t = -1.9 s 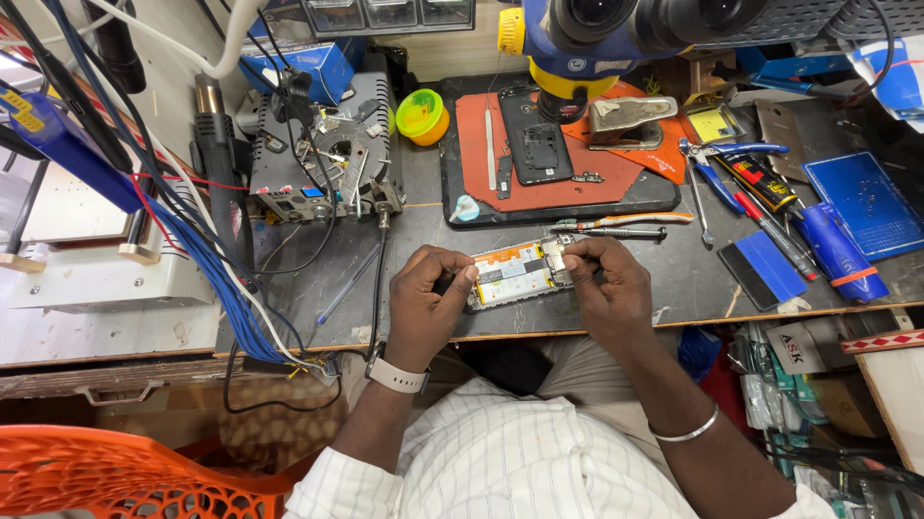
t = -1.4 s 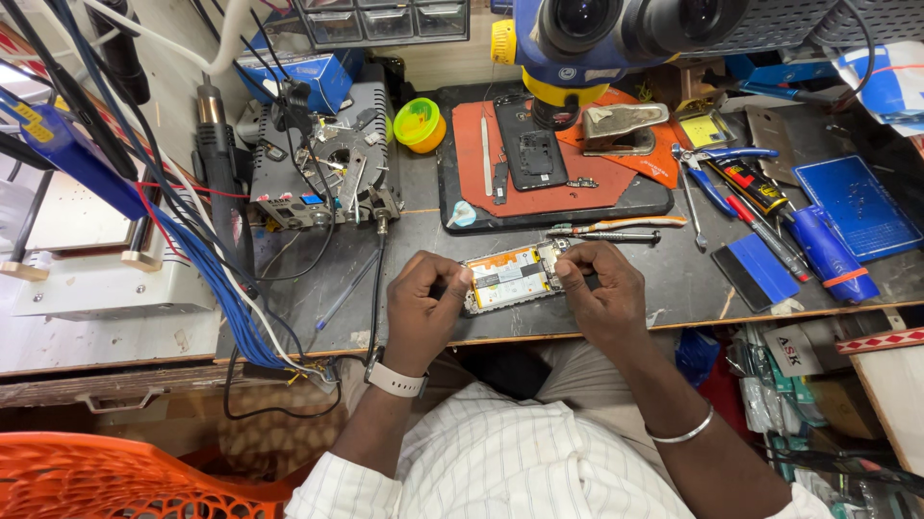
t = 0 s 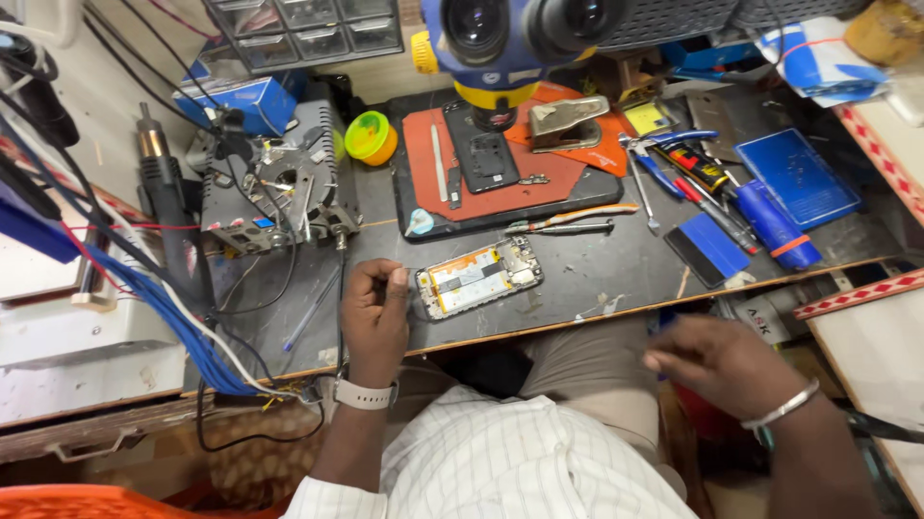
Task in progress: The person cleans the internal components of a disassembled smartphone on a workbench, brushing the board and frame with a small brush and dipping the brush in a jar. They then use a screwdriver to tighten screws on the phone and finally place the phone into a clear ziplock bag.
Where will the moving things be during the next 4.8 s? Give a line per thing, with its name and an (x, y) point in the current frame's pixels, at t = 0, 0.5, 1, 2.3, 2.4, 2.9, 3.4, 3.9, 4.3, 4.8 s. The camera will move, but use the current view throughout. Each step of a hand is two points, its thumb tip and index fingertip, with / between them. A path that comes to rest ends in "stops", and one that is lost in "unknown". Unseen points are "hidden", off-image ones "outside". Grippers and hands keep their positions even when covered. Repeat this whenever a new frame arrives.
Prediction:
orange and white toothbrush: (572, 216) (558, 220) (555, 226) (567, 302) (568, 305) (533, 310) (531, 309) (530, 306) (548, 296) (553, 275)
left hand: (403, 273)/(398, 270) (396, 273)/(392, 271) (433, 280)/(423, 284) (480, 319)/(461, 269) (482, 315)/(464, 269) stops
right hand: (653, 366)/(657, 351) (578, 247)/(578, 218) (564, 245)/(581, 221) (581, 332)/(578, 295) (580, 340)/(577, 303) (559, 352)/(543, 315) (559, 357)/(543, 314) (564, 355)/(549, 315) (566, 346)/(553, 311) (583, 304)/(562, 282)

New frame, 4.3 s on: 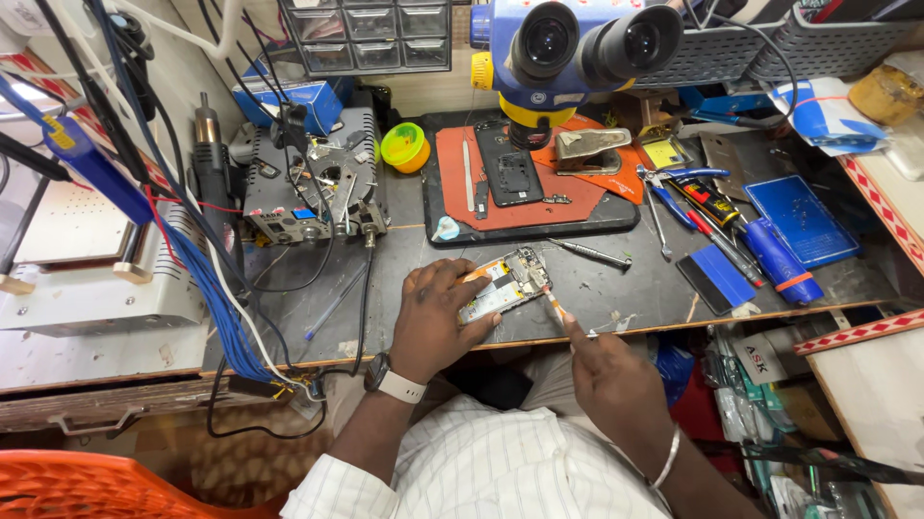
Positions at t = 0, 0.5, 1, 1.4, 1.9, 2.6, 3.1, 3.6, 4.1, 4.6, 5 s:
orange and white toothbrush: (560, 311) (567, 292) (572, 272) (562, 277) (545, 283) (542, 282) (551, 298) (556, 292) (557, 289) (566, 287) (557, 306)
right hand: (572, 364)/(562, 328) (592, 324)/(573, 300) (608, 291)/(579, 274) (594, 290)/(569, 274) (574, 297)/(558, 281) (555, 310)/(542, 283) (561, 326)/(550, 295) (571, 324)/(560, 294) (573, 314)/(565, 288) (573, 312)/(567, 284) (570, 333)/(563, 304)

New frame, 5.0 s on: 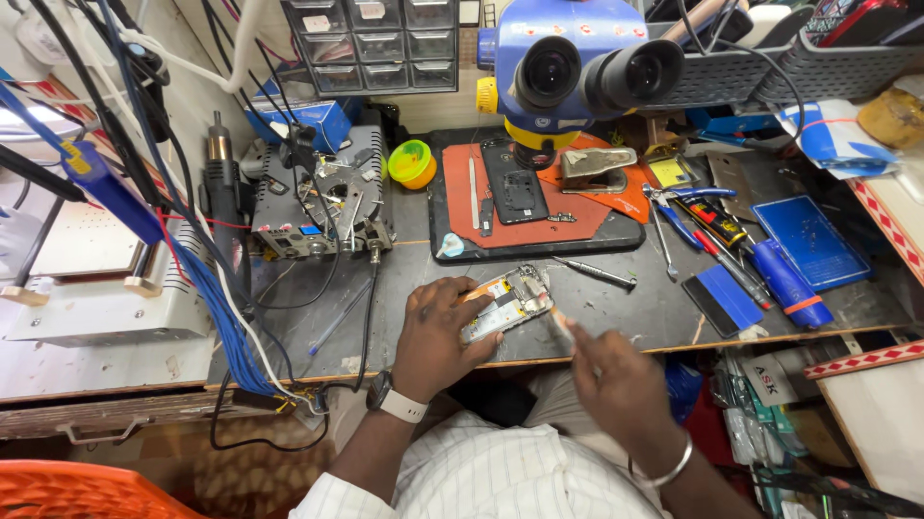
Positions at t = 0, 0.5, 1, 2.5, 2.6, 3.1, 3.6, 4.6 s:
orange and white toothbrush: (562, 323) (567, 323) (564, 324) (547, 328) (540, 320) (542, 316) (539, 308) (537, 302)
right hand: (575, 351)/(568, 321) (576, 365)/(568, 335) (572, 366)/(565, 335) (564, 375)/(551, 332) (560, 368)/(547, 327) (560, 360)/(549, 321) (554, 350)/(544, 314) (554, 343)/(546, 309)

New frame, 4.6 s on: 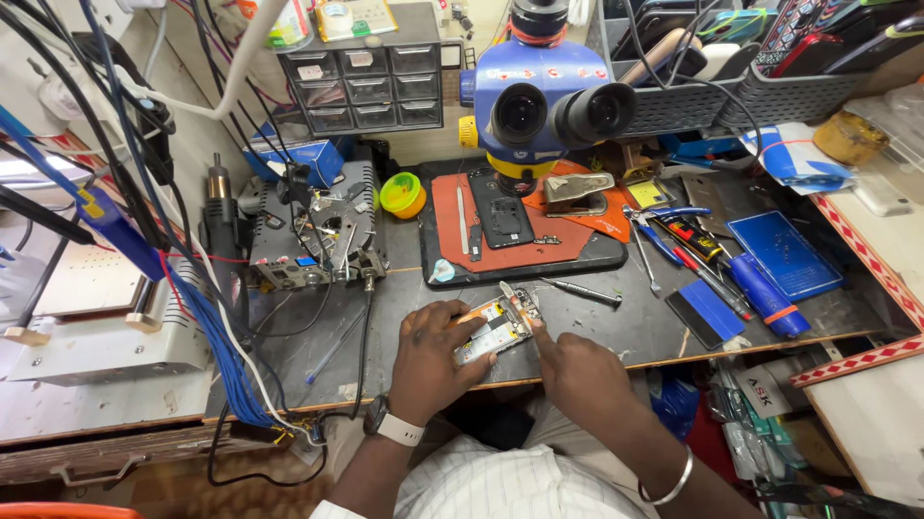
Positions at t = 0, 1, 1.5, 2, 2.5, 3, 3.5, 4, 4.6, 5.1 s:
orange and white toothbrush: (530, 323) (533, 328) (551, 341) (560, 348) (555, 342) (548, 324) (552, 328) (556, 332) (548, 361) (541, 359)
right hand: (548, 362)/(539, 329) (552, 369)/(542, 335) (573, 382)/(561, 345) (580, 391)/(568, 350) (569, 379)/(560, 341) (557, 350)/(548, 318) (564, 357)/(555, 323) (565, 363)/(557, 325) (564, 401)/(554, 357) (562, 399)/(550, 354)

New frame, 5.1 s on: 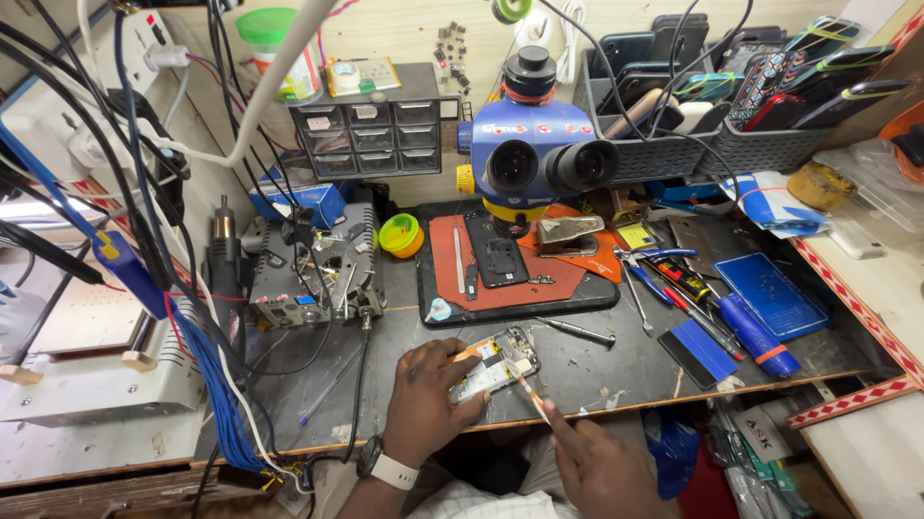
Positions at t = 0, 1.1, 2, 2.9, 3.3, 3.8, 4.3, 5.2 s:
orange and white toothbrush: (537, 399) (549, 395) (540, 406) (551, 391) (536, 395) (545, 392) (559, 381) (530, 373)
right hand: (559, 442)/(547, 394) (562, 445)/(552, 400) (561, 445)/(552, 403) (556, 430)/(548, 389) (553, 433)/(543, 389) (569, 430)/(560, 388) (577, 417)/(569, 379) (547, 413)/(537, 374)

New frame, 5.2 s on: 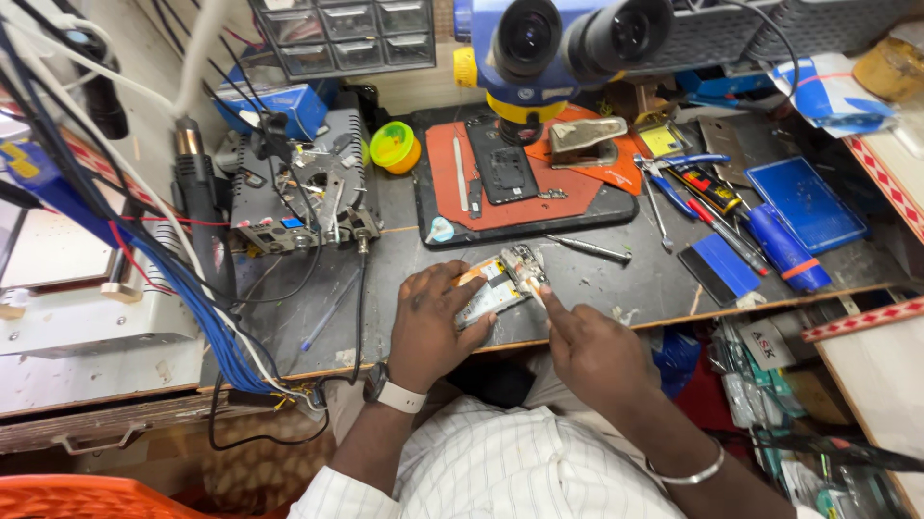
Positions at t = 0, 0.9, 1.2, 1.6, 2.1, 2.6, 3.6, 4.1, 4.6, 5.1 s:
orange and white toothbrush: (537, 293) (530, 314) (480, 337) (492, 331) (474, 343) (487, 341) (517, 320) (518, 319) (518, 318) (542, 313)
left hand: (490, 320)/(480, 280) (475, 335)/(430, 266) (455, 334)/(416, 266) (458, 333)/(434, 278) (443, 339)/(438, 287) (443, 338)/(440, 299) (446, 312)/(441, 297) stops
right hand: (554, 332)/(545, 294) (550, 350)/(536, 306) (508, 371)/(491, 332) (514, 378)/(497, 336) (513, 388)/(492, 344) (519, 383)/(499, 340) (536, 358)/(527, 317) (534, 360)/(526, 316) (535, 358)/(526, 316) (562, 351)/(554, 313)

